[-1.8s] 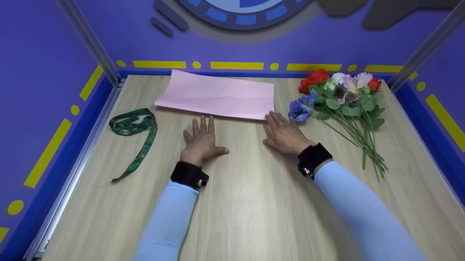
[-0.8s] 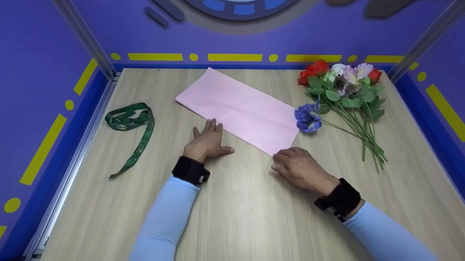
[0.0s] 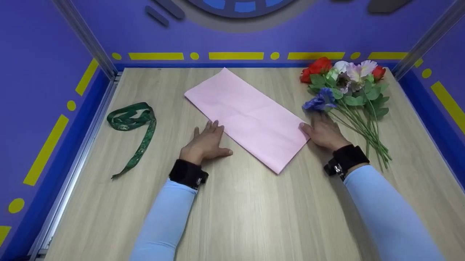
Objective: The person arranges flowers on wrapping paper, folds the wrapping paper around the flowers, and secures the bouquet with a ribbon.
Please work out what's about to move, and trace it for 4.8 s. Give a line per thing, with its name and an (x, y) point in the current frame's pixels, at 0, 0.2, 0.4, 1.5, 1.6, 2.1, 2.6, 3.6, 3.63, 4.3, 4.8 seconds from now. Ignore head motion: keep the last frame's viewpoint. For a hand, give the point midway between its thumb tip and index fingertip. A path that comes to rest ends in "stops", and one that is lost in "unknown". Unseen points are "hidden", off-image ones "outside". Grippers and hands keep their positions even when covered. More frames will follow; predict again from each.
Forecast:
pink and blue wrapping paper: (248, 119) (248, 116) (252, 117) (264, 119) (264, 119) (264, 116) (260, 117) (236, 136) (236, 136) (229, 150) (246, 141)
right hand: (309, 121) (305, 125) (304, 129) (308, 132) (308, 133) (313, 124) (271, 156) (284, 143) (285, 144) (279, 164) (296, 150)

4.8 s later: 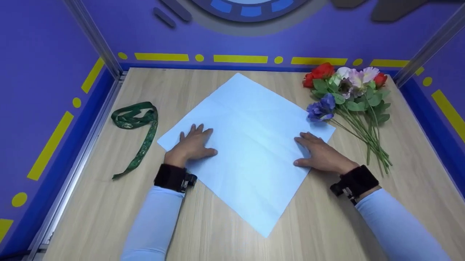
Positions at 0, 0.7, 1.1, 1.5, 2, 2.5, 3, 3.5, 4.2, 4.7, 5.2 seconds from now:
pink and blue wrapping paper: (248, 143) (255, 144) stops
red rose: (344, 102) (344, 102) (344, 102) (344, 102) (344, 102) (344, 102) (344, 102) (344, 102) (350, 100) (352, 98) (344, 80)
right hand: (297, 153) (305, 153) (305, 152) (306, 153) (308, 152) (313, 149) (341, 136) (351, 134) (372, 138) (376, 135) (359, 117)

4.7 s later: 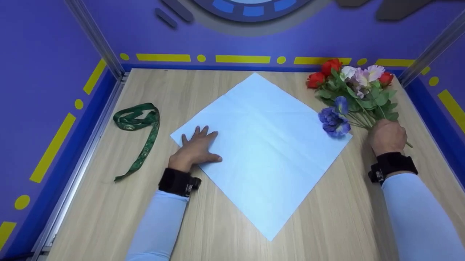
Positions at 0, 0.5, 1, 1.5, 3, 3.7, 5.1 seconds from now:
red rose: (356, 99) (348, 81) (278, 88) (248, 103) (244, 108) stops
right hand: (380, 136) (363, 119) (282, 121) (253, 130) (255, 146) stops

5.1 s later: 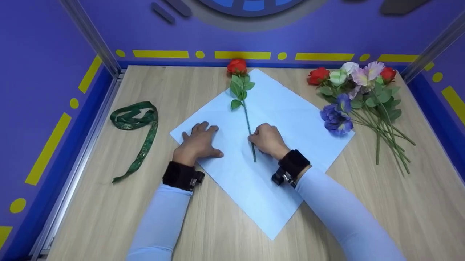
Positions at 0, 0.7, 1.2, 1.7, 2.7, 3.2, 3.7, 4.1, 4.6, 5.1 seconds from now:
red rose: (347, 104) (347, 104) (347, 104) (347, 104) (348, 104) (349, 102) (349, 93) (309, 82) (270, 94) (259, 103)
right hand: (255, 143) (255, 144) (268, 140) (342, 128) (386, 140) (384, 137) (384, 131) (321, 120) (268, 131) (261, 135)

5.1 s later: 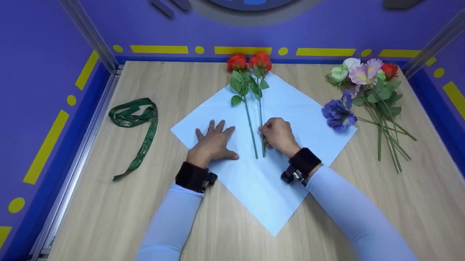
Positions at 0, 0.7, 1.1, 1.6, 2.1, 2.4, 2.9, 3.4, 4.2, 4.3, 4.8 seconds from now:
pale green rose: (387, 108) (387, 108) (387, 108) (387, 108) (387, 108) (387, 108) (387, 108) (387, 108) (382, 103) (382, 96) (391, 82)
right hand: (263, 132) (261, 137) (261, 137) (260, 137) (265, 138) (286, 131) (346, 117) (393, 140) (394, 139) (393, 136) (396, 124)

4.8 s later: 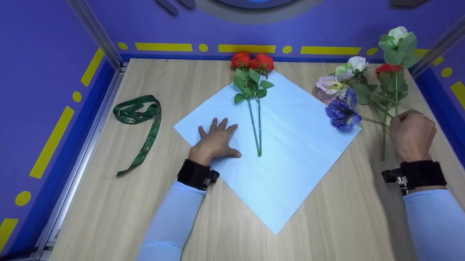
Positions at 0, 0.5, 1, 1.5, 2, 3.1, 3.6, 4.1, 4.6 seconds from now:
pale green rose: (397, 81) (412, 92) (394, 88) (366, 86) (330, 84) (273, 102) stops
right hand: (401, 124) (428, 130) (405, 126) (373, 123) (331, 122) (272, 126) stops

